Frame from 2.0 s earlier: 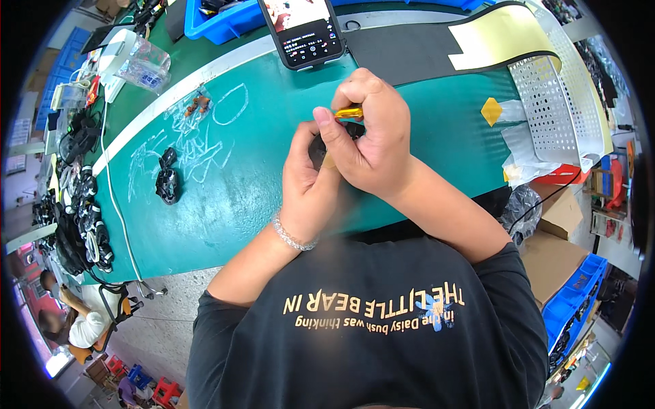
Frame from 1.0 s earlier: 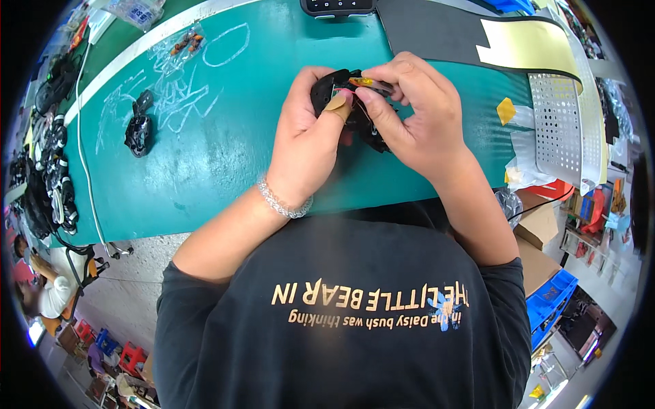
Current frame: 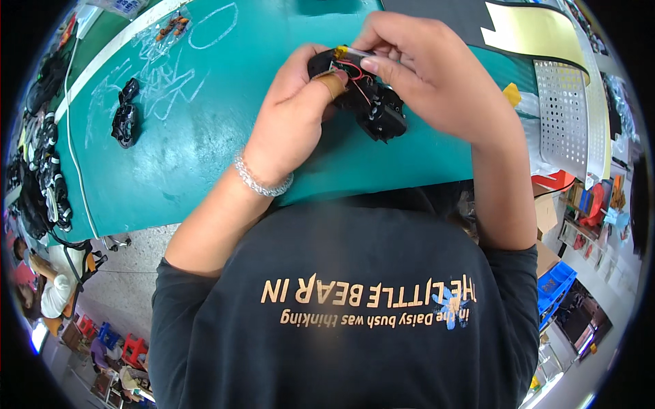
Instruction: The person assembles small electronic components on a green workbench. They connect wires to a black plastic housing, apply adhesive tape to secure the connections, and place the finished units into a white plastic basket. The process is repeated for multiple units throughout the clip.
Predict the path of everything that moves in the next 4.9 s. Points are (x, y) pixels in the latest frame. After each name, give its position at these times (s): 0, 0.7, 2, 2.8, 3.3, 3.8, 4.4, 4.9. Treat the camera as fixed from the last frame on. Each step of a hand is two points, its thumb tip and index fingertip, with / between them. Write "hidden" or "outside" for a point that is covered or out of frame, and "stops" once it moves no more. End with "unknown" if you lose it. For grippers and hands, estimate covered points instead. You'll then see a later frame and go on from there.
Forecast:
black plastic housing with wired battery: (360, 92) (351, 90) (377, 128) (374, 116) (396, 108) (577, 125) hidden hidden
left hand: (342, 70)/(343, 65) (317, 57)/(330, 57) (356, 138)/(366, 109) (347, 122)/(373, 90) (377, 130)/(362, 90) (351, 93)/(360, 86) (331, 53)/(351, 66) (379, 88)/(383, 88)
right hand: (374, 59)/(377, 57) (339, 56)/(346, 55) (394, 144)/(390, 129) (367, 130)/(373, 99) (422, 114)/(433, 79) (582, 116)/(582, 112) (619, 192)/(616, 183) outside

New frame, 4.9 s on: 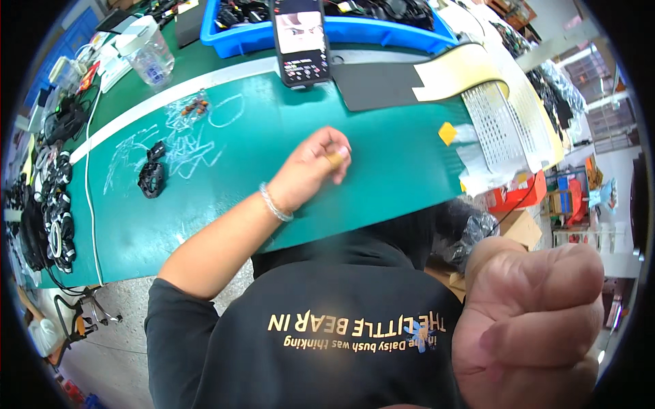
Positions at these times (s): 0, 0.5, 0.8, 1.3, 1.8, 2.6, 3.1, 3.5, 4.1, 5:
black plastic housing with wired battery: hidden hidden hidden hidden outside (341, 118) (340, 129) (329, 122) (328, 117) (348, 102)
left hand: (344, 150)/(347, 150) (318, 145)/(306, 135) (315, 147)/(302, 134) (297, 126)/(295, 133) (305, 130)/(302, 135) (297, 118)/(317, 112) (328, 134)/(324, 117) (324, 136)/(319, 124) (335, 144)/(317, 116) (327, 137)/(322, 133)
right hand: (493, 364)/(495, 365) (513, 237)/(560, 202) (331, 172)/(311, 131) (374, 38)/(384, 16) outside (347, 91)/(332, 95) (337, 108)/(341, 103) (341, 110)/(343, 96) (349, 110)/(356, 91) (361, 90)/(351, 74)

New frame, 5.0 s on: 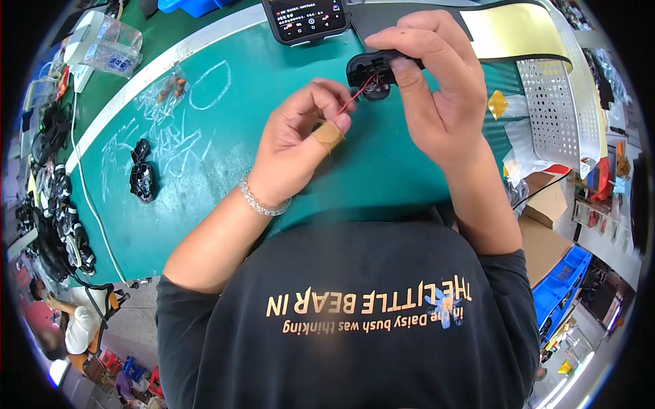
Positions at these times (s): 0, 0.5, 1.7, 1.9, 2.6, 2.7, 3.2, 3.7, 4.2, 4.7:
black plastic housing with wired battery: (375, 74) (349, 98) (336, 124) (341, 121) (351, 119) (352, 120) (315, 88) (325, 93) (324, 104) (320, 110)
left hand: (344, 121)/(338, 113) (329, 92)/(341, 82) (308, 107)/(300, 78) (311, 107)/(310, 80) (332, 123)/(339, 85) (329, 125)/(340, 86) (301, 95)/(292, 78) (316, 95)/(305, 78) (322, 102)/(319, 104) (320, 101)/(317, 104)
right hand: (397, 57)/(381, 32) (350, 74)/(353, 32) (354, 100)/(326, 101) (346, 102)/(326, 90) (352, 99)/(329, 98) (350, 98)/(325, 96) (344, 89)/(341, 94) (352, 87)/(358, 79) (352, 78)/(363, 81) (362, 80)/(354, 74)

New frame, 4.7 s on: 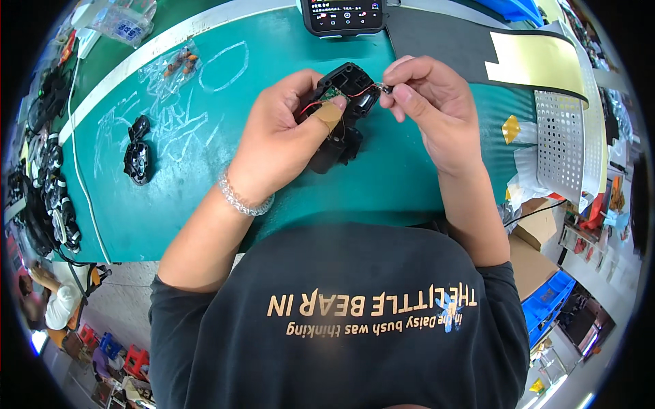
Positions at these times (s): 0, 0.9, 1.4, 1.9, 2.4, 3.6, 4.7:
black plastic housing with wired battery: (343, 110) (344, 110) (347, 114) (347, 114) (348, 118) (352, 132) (350, 119)
left hand: (344, 101)/(340, 103) (344, 113)/(335, 112) (347, 119)/(338, 113) (348, 118)/(341, 114) (347, 118)/(336, 117) (346, 126)/(338, 120) (349, 117)/(348, 96)
right hand: (394, 87)/(386, 79) (377, 102)/(384, 91) (379, 93)/(386, 91) (380, 92)/(387, 92) (371, 92)/(368, 89) (357, 103)/(362, 102) (357, 100)/(367, 92)

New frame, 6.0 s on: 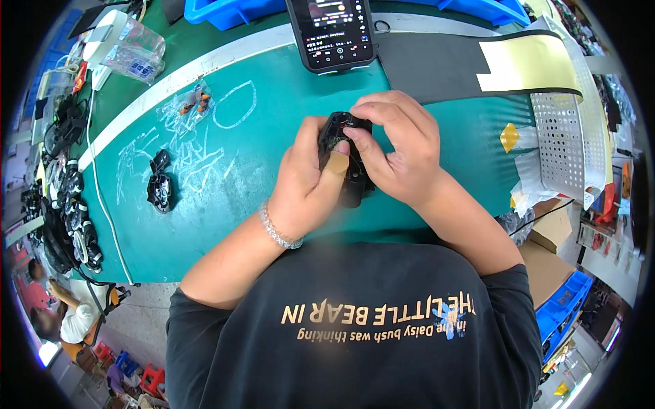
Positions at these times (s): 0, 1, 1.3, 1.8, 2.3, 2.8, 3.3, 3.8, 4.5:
black plastic housing with wired battery: (346, 153) (381, 133) (370, 161) (360, 161) (363, 162) (357, 158) (358, 157) (354, 166) (356, 145)
black adhesive foam strip: hidden hidden hidden hidden hidden hidden (489, 72) (358, 158) (370, 159)
left hand: (346, 146)/(336, 129) (335, 132)/(332, 105) (320, 120)/(310, 103) (322, 122)/(322, 119) (339, 135)/(334, 141) (317, 129)/(304, 133) (317, 123)/(319, 121) (355, 169)/(346, 159) (360, 176)/(350, 164)
right hand: (351, 130)/(362, 115) (404, 111)/(402, 101) (386, 141)/(386, 126) (452, 85)/(471, 74) (475, 70)/(489, 74) (477, 68)/(488, 67) (492, 60)/(498, 67) (367, 164)/(384, 152) (369, 163)/(388, 151)

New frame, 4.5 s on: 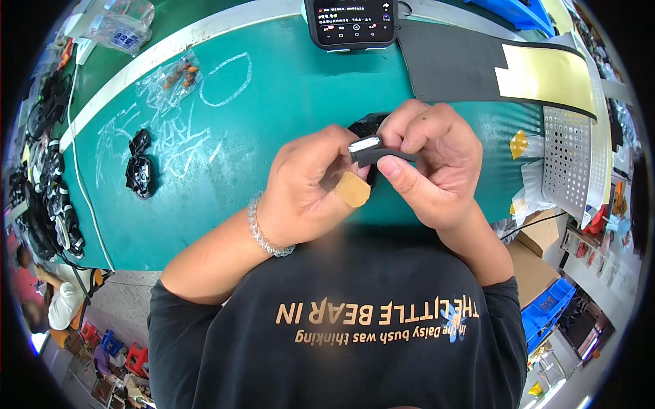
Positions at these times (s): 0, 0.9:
right hand: (384, 163)/(406, 151) (382, 154)/(415, 123)

